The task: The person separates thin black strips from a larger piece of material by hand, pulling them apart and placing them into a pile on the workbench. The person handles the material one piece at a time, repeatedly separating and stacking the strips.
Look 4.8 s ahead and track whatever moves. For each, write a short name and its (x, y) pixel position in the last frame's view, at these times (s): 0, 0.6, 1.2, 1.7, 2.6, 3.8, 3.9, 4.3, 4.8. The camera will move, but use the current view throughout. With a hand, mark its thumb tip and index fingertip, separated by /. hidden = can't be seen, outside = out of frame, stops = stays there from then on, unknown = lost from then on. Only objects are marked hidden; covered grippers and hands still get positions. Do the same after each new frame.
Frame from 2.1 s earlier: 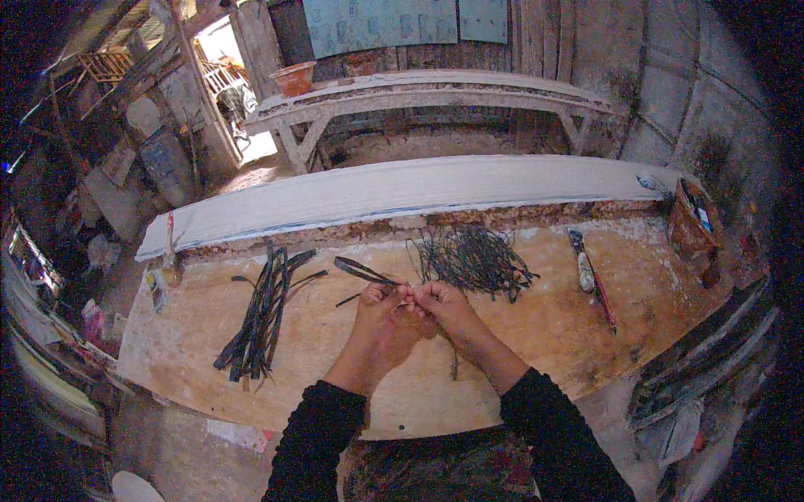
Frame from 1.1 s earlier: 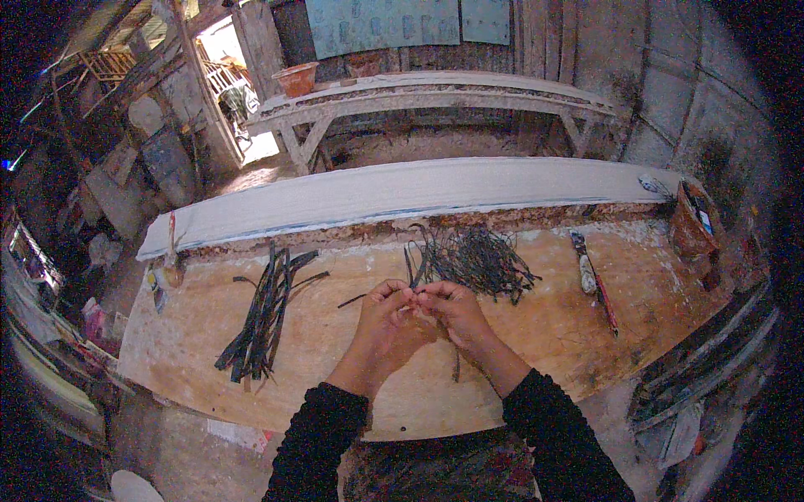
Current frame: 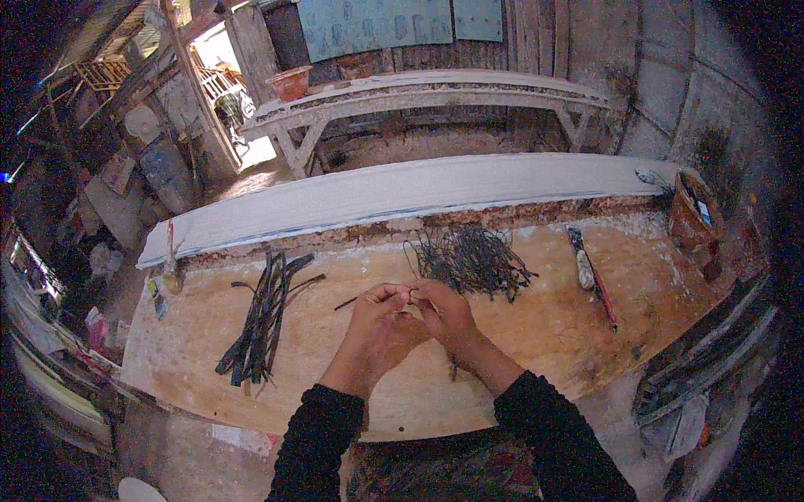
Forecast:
left hand: (406, 294)/(406, 291) (416, 300)/(403, 271) (414, 302)/(400, 271) (409, 294)/(389, 268) (407, 298)/(404, 291) (411, 300)/(406, 292) (412, 300)/(407, 292) (412, 297)/(411, 293) (402, 290)/(399, 291)
right hand: (412, 307)/(410, 296) (417, 291)/(418, 292) (419, 291)/(421, 291) (417, 293)/(418, 288) (414, 299)/(415, 296) stops

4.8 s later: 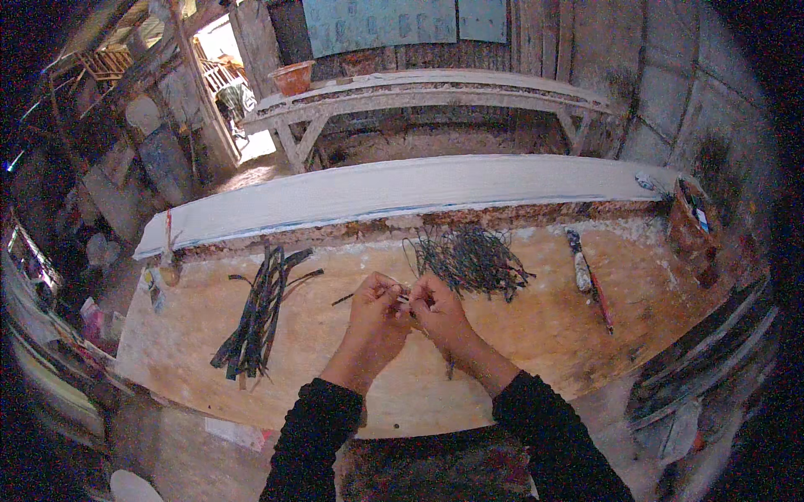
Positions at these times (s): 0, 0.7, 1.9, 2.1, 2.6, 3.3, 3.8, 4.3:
thin black strip: (406, 299) (402, 290) (428, 290) (425, 291) (384, 290) (429, 298) (382, 294) (410, 295)
left hand: (400, 287)/(398, 288) (406, 287)/(407, 292) (427, 305)/(426, 295) (408, 300)/(404, 288) (371, 278)/(365, 268) (416, 322)/(419, 278) (372, 276)/(366, 271) (401, 293)/(388, 272)
right hand: (411, 296)/(415, 297) (410, 299)/(414, 293) (423, 287)/(427, 284) (440, 272)/(442, 270) (409, 306)/(403, 304) (443, 271)/(443, 260) (401, 313)/(398, 312) (418, 296)/(422, 291)

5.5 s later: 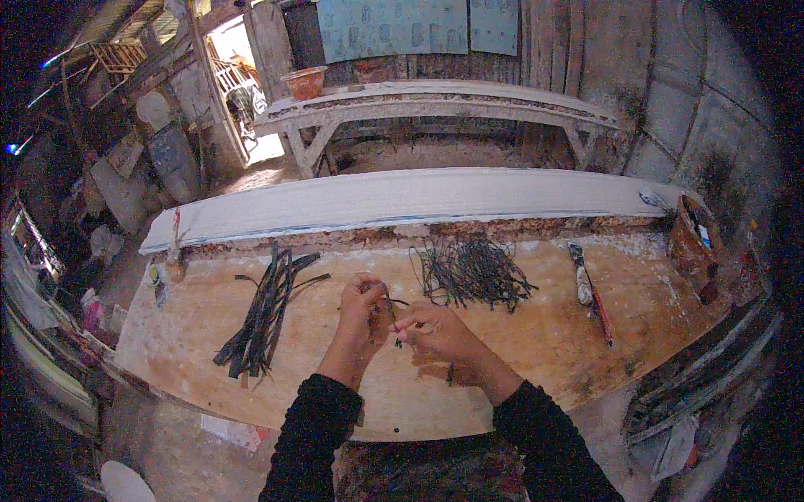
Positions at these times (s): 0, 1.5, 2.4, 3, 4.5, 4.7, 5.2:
thin black strip: (391, 312) (392, 312) (440, 305) (410, 295) (427, 296) (414, 289) (394, 311)
left hand: (383, 288)/(376, 282) (388, 289)/(382, 284) (429, 322)/(421, 304) (402, 293)/(393, 291) (414, 306)/(407, 307) (396, 289)/(391, 292) (390, 283)/(386, 288)
right hand: (398, 334)/(400, 336) (402, 328)/(400, 327) (450, 273)/(452, 266) (423, 306)/(424, 300) (443, 278)/(444, 275) (432, 294)/(434, 289) (400, 333)/(396, 326)

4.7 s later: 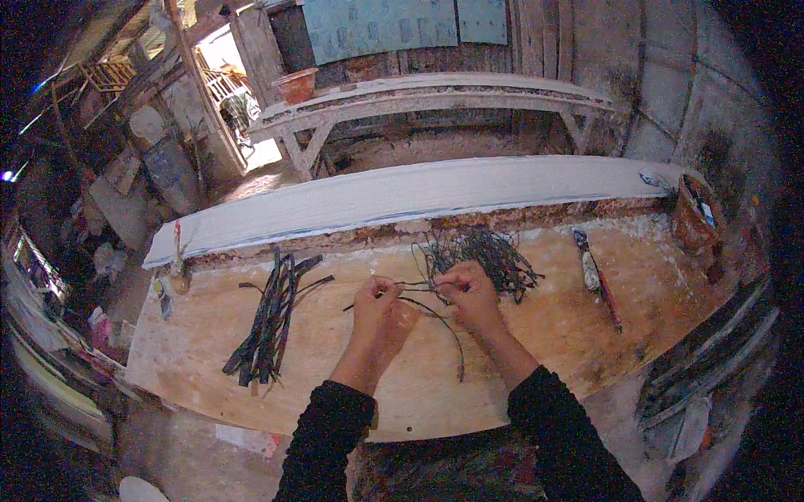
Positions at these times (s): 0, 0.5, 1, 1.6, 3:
thin black strip: (417, 286) (398, 310) (430, 298) (453, 309) (426, 300)
left hand: (399, 287)/(394, 291) (392, 282)/(389, 287) (422, 302)/(419, 302) (452, 341)/(451, 341) (414, 292)/(412, 293)
right hand: (435, 290)/(437, 284) (405, 331)/(401, 325) (434, 292)/(440, 291) (445, 277)/(444, 273) (435, 293)/(441, 290)

